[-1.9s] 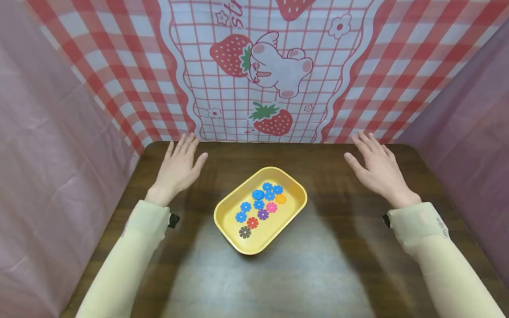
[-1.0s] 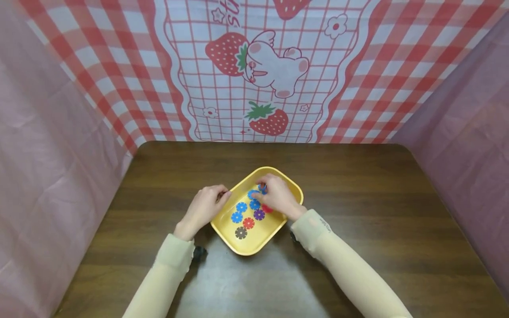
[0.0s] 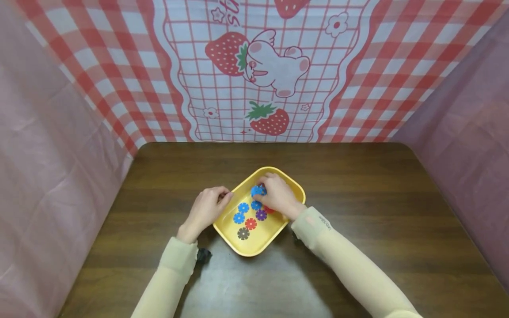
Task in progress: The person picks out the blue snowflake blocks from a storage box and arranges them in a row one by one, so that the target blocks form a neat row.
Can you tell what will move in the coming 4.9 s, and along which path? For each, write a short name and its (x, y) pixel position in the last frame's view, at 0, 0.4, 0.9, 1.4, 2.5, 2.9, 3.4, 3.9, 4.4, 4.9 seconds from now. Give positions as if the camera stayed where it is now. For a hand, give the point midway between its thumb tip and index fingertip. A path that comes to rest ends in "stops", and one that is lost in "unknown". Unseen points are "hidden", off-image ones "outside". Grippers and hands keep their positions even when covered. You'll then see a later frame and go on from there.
blue snowflake block: (257, 191) (277, 188) (301, 206) (308, 222) (309, 230) stops
right hand: (260, 191) (280, 189) (304, 207) (310, 223) (311, 231) (313, 216) (295, 195) (272, 188) (262, 193) (261, 194)

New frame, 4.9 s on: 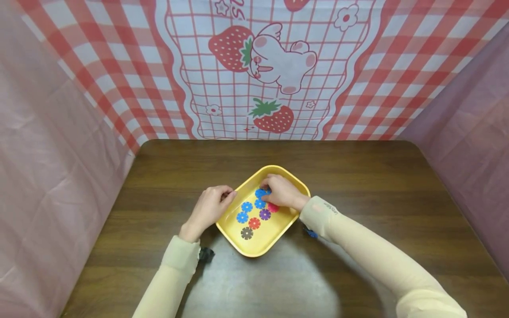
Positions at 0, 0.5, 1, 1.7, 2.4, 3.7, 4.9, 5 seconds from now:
blue snowflake block: (261, 193) (261, 193) (272, 191) (305, 197) (323, 221) (327, 231) stops
right hand: (265, 194) (265, 192) (273, 186) (310, 199) (329, 223) (330, 231) (305, 194) (298, 193)

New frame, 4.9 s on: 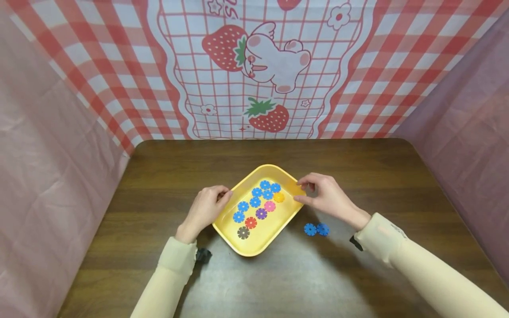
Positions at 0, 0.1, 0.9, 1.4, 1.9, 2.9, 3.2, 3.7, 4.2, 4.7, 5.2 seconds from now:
blue snowflake block: (255, 202) (255, 202) (255, 202) (254, 201) (254, 202) (255, 203) (255, 202) (254, 203) (259, 194) (288, 190) (322, 203)
right hand: (300, 193) (294, 192) (263, 197) (258, 202) (256, 203) (260, 204) (261, 205) (261, 205) (265, 196) (292, 192) (326, 205)

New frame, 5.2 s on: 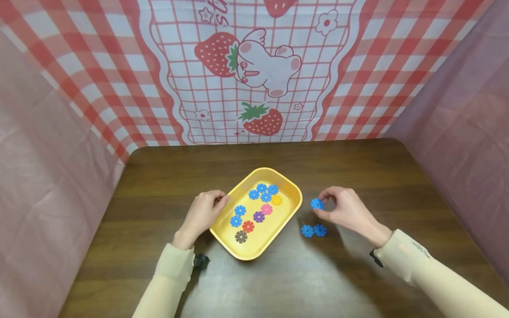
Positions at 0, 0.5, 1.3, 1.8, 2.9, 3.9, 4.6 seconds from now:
blue snowflake block: (317, 204) (332, 222) (332, 228) stops
right hand: (321, 206) (335, 223) (336, 230) (336, 225) (290, 182) (259, 194) (258, 196)

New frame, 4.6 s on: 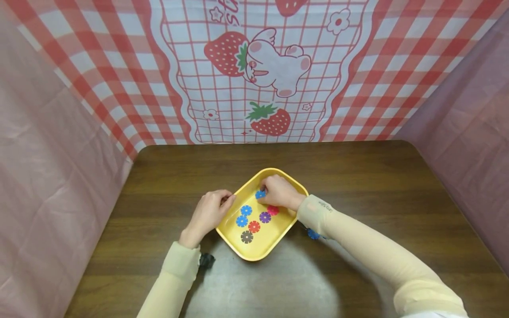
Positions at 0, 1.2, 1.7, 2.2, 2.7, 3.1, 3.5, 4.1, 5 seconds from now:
blue snowflake block: (260, 194) (269, 189) (296, 188) (328, 195) (346, 212) (352, 222) (352, 228) stops
right hand: (264, 196) (273, 191) (298, 190) (331, 198) (349, 213) (354, 223) (355, 229) (354, 231) (350, 218)

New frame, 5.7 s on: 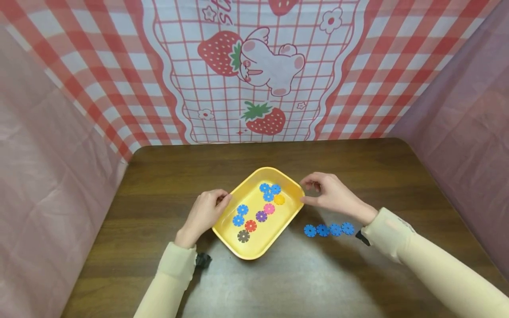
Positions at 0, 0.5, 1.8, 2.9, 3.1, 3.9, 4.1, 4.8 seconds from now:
blue snowflake block: (243, 209) (243, 209) (243, 209) (251, 204) (260, 202) (310, 201) (325, 202) (356, 219)
right hand: (304, 193) (267, 193) (247, 209) (257, 205) (266, 203) (315, 203) (330, 205) (360, 220)

